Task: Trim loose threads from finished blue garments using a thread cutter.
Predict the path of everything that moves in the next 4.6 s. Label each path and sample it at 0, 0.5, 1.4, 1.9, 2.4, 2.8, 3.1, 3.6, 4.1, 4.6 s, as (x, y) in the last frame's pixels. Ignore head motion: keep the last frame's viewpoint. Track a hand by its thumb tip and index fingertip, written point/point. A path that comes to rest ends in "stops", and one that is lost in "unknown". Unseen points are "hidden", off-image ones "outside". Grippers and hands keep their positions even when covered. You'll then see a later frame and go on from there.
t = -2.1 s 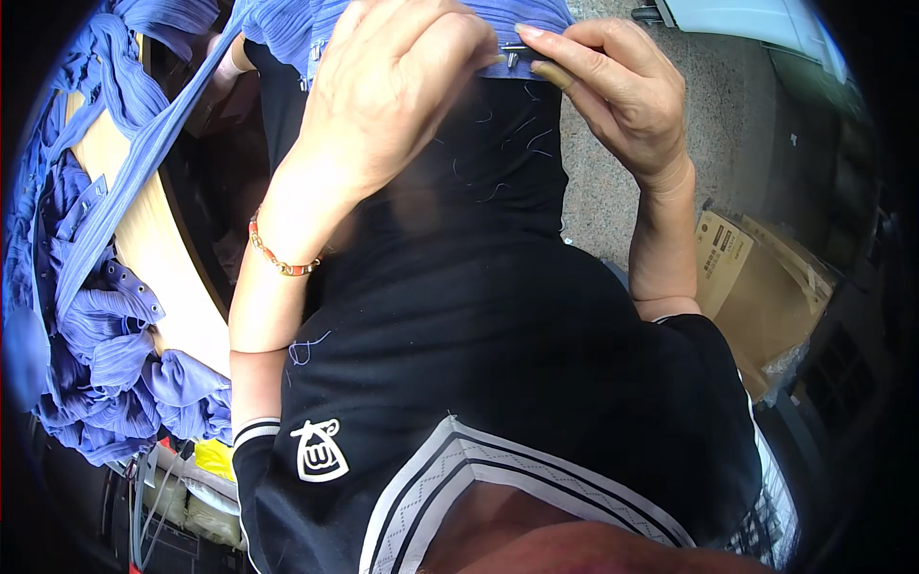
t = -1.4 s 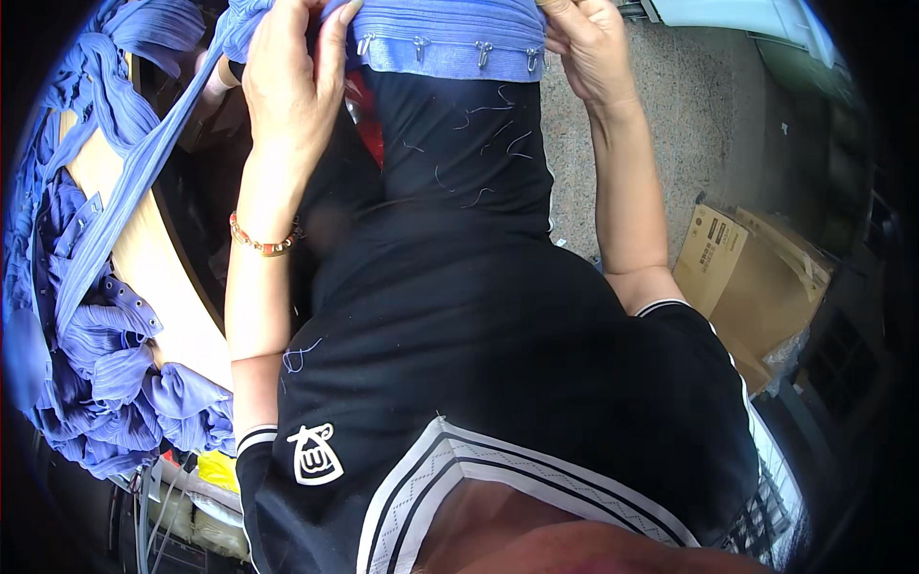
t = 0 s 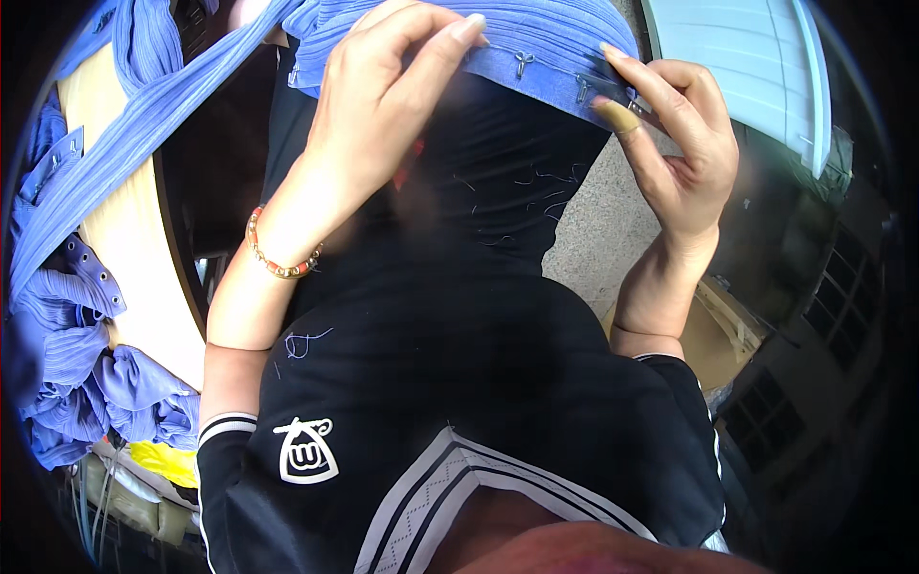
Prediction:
blue ribbed garment with metal hooks: (495, 36) (476, 39) (475, 49) (519, 40) (525, 43) (516, 36) (527, 32) (533, 19) (543, 22) (556, 21)
black thread snips: (632, 98) (583, 71) (531, 61) (652, 66) (614, 99) (603, 95) (669, 108) (656, 132) (636, 130) (625, 128)
left hand: (467, 40)/(468, 29) (508, 36)/(494, 51) (488, 32)/(487, 44) (521, 77)/(548, 50) (521, 69)/(547, 60) (527, 85)/(547, 79) (534, 129)/(538, 105) (552, 82)/(587, 74) (565, 80)/(586, 80) (579, 115)/(599, 111)
right hand: (596, 105)/(611, 51) (581, 95)/(562, 32) (550, 76)/(566, 39) (640, 86)/(659, 35) (610, 120)/(610, 66) (603, 113)/(608, 71) (644, 114)/(657, 72) (628, 137)/(655, 95) (617, 145)/(638, 103) (614, 140)/(637, 112)

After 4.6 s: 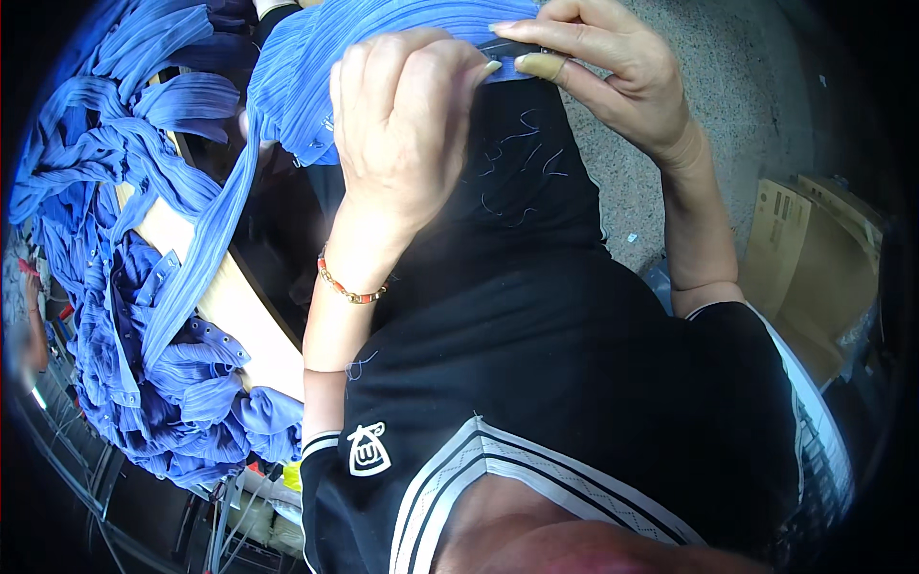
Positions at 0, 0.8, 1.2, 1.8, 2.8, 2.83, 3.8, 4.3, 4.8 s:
blue ribbed garment with metal hooks: (381, 23) (378, 4) (391, 5) (394, 11) outside outside (350, 32) (373, 44) (393, 45)
black thread snips: (520, 50) (599, 31) (578, 55) (575, 60) (608, 31) (610, 24) outside outside (538, 30)
left hand: (481, 69)/(473, 57) (486, 54)/(491, 38) (504, 58)/(510, 45) (499, 54)/(502, 46) (465, 26)/(466, 18) (457, 16)/(458, 13) (384, 2)/outside (398, 45)/outside (410, 24)/outside
right hand: (526, 68)/(510, 28) (591, 56)/outside (566, 75)/(556, 26) (570, 77)/(557, 29) (565, 52)/outside (562, 52)/outside (503, 8)/outside outside (526, 57)/(505, 6)

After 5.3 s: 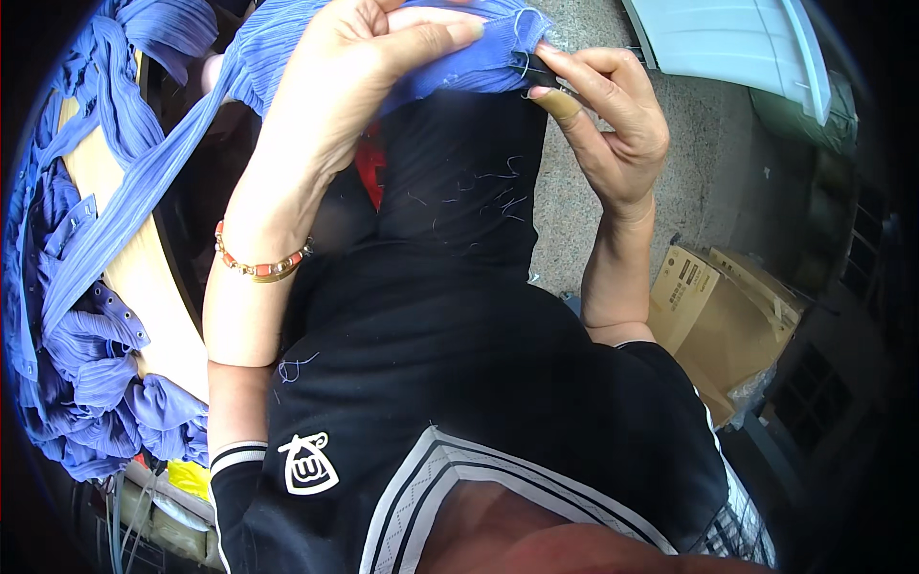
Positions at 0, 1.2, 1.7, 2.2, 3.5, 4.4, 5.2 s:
blue ribbed garment with metal hooks: (409, 50) (408, 65) (424, 63) (430, 48) (419, 69) (380, 105) (355, 136)
black thread snips: (546, 75) (541, 67) (606, 28) (665, 32) (656, 33) (622, 41) (438, 179)
left hand: (468, 22)/outside (451, 22)/outside (479, 24)/(496, 5) (386, 94)/(390, 77) (334, 116)/(344, 115) (332, 145)/(349, 110) (362, 187)/(362, 139)
right hand: (525, 99)/(534, 51) (521, 93)/(523, 48) (558, 42)/(553, 13) (632, 27)/(626, 17) (633, 21)/(635, 27) (602, 47)/(611, 22) (423, 196)/(424, 151)

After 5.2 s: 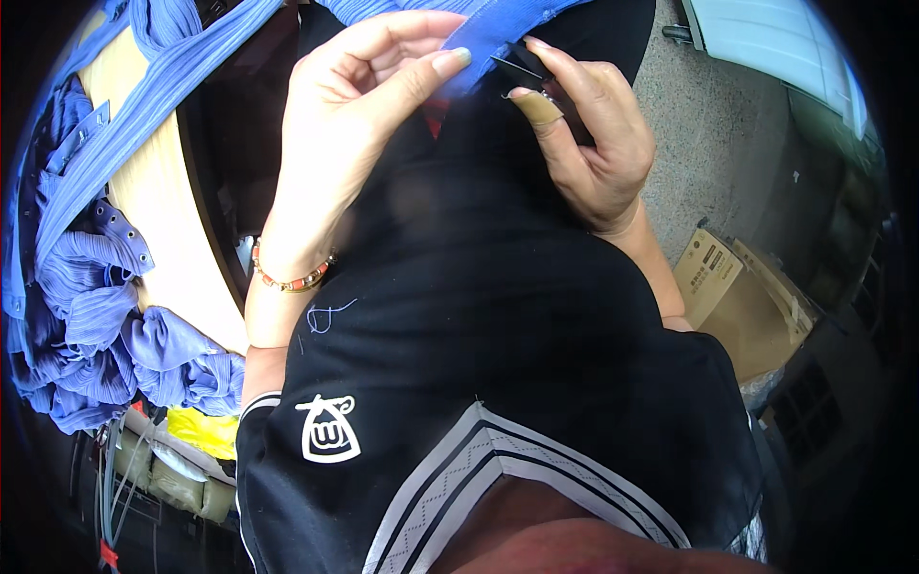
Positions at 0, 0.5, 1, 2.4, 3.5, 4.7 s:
blue ribbed garment with metal hooks: (452, 17) (460, 17) (463, 15) outside outside outside
black thread snips: (537, 79) (534, 75) (535, 73) hidden outside outside
left hand: (452, 71)/(458, 23) (452, 70)/(458, 26) (458, 72)/(459, 28) outside outside outside
right hand: (512, 98)/(530, 44) (512, 97)/(528, 44) (514, 92)/(527, 46) outside outside outside

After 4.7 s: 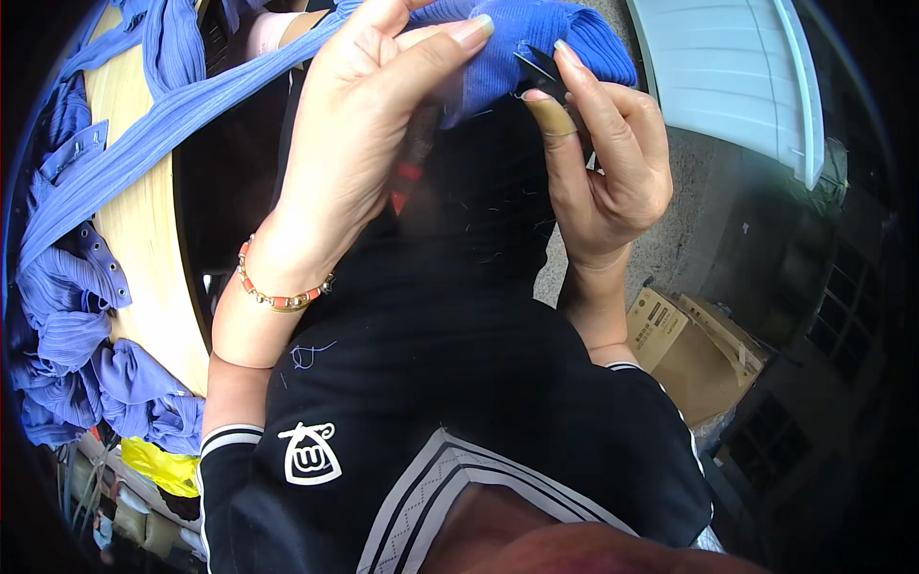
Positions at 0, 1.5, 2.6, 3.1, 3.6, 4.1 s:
blue ribbed garment with metal hooks: (488, 50) (563, 77) (536, 71) (534, 70) (527, 68) (537, 60)
black thread snips: (551, 80) (745, 130) (585, 124) (583, 113) (558, 136) (550, 125)
left hand: (460, 26)/outside (494, 61)/(502, 58) (496, 28)/(508, 26) (510, 30)/(523, 30) (527, 8)/(558, 26) (526, 13)/(550, 28)
right hand: (532, 100)/(560, 54) (716, 102)/(701, 98) (545, 133)/(589, 93) (548, 122)/(588, 85) (526, 148)/(565, 107) (520, 138)/(558, 103)

